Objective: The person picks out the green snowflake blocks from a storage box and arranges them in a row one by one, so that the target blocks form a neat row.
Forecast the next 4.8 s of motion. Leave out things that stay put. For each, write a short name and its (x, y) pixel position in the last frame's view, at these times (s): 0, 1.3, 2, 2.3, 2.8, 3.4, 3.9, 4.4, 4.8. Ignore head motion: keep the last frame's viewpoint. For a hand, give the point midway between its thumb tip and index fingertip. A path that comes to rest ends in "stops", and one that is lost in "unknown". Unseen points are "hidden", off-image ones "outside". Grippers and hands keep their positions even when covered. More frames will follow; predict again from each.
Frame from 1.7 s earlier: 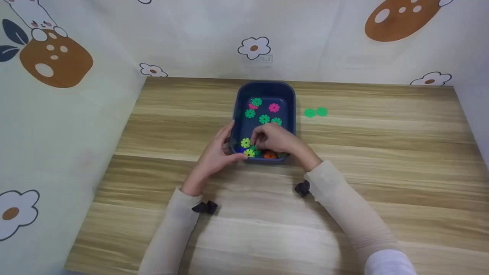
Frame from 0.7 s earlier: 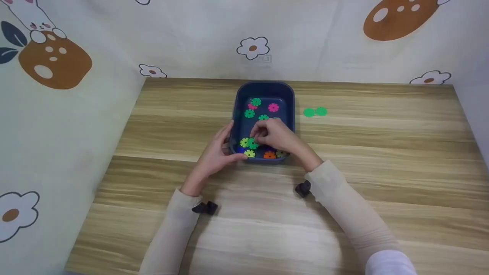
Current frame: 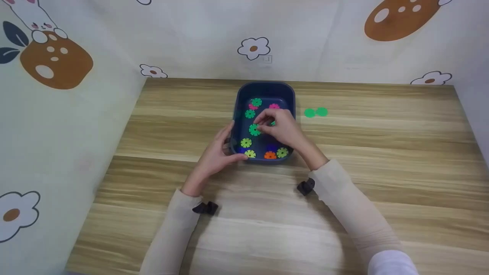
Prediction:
green snowflake block: (254, 130) (298, 101) (330, 102) (334, 108) (331, 112) stops
right hand: (254, 128) (300, 100) (332, 102) (337, 108) (334, 112) (332, 109) (326, 101) (311, 95) (297, 95)

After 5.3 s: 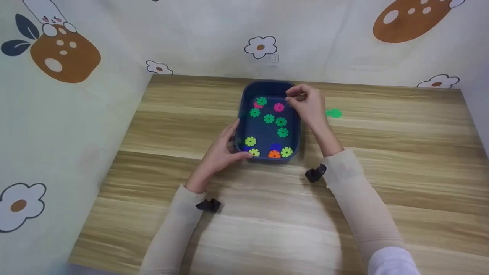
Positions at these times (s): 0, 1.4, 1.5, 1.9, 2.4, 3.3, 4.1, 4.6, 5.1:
green snowflake block: (254, 112) (254, 132) (254, 133) (254, 132) (252, 133) (252, 124) (266, 113) (276, 107) (292, 100)
right hand: (284, 98) (252, 134) (252, 134) (253, 134) (250, 131) (251, 122) (266, 112) (278, 106) (293, 99)

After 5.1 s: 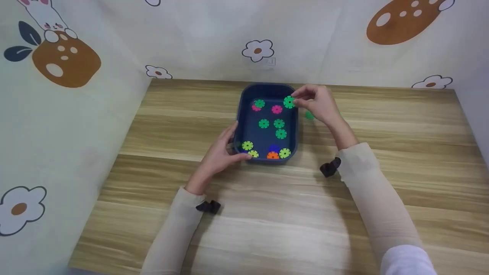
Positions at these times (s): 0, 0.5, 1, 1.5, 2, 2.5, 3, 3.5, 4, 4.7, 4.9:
green snowflake block: (290, 102) (304, 98) (325, 98) (343, 105) (345, 113) stops
right hand: (291, 101) (306, 98) (326, 98) (346, 105) (347, 113) (347, 113) (348, 102) (333, 96) (314, 92) (282, 91) (276, 93)

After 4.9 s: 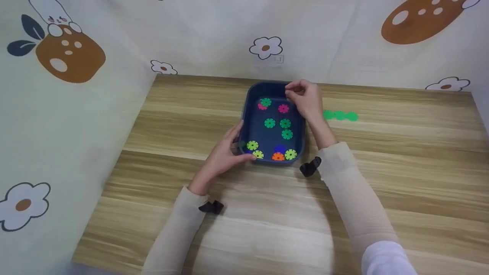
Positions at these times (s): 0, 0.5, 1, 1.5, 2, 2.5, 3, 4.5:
green snowflake block: (266, 102) (266, 102) (265, 102) (265, 112) (264, 119) (264, 120) (260, 121) (343, 97)
right hand: (283, 92) (272, 95) (266, 102) (263, 113) (263, 120) (263, 119) (260, 119) (345, 96)

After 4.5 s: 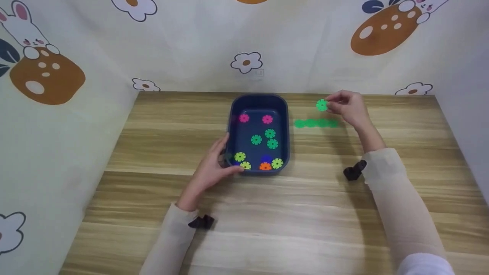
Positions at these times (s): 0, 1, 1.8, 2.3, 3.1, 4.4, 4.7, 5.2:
green snowflake block: (322, 105) (345, 120) stops
green snowflake block: (256, 140) (256, 140) (256, 140) (256, 140) (256, 140) (250, 137) (252, 126) (311, 103)
right hand: (323, 105) (348, 120) (349, 123) (348, 115) (294, 107) (247, 136) (252, 123) (312, 101)

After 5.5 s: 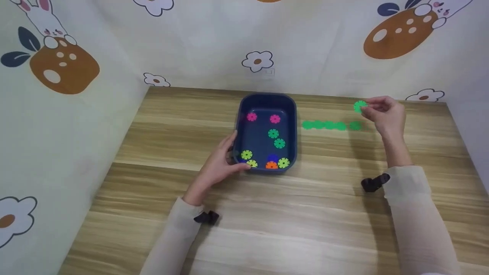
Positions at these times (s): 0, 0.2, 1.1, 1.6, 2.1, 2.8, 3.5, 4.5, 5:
green snowflake block: (360, 107) (368, 114) (366, 125) stops
green snowflake block: (274, 134) (274, 134) (274, 134) (274, 134) (274, 134) (274, 134) (260, 139) (256, 132) (276, 121)
right hand: (359, 108) (369, 115) (367, 128) (370, 118) (336, 108) (266, 117) (258, 141) (255, 131) (275, 118)

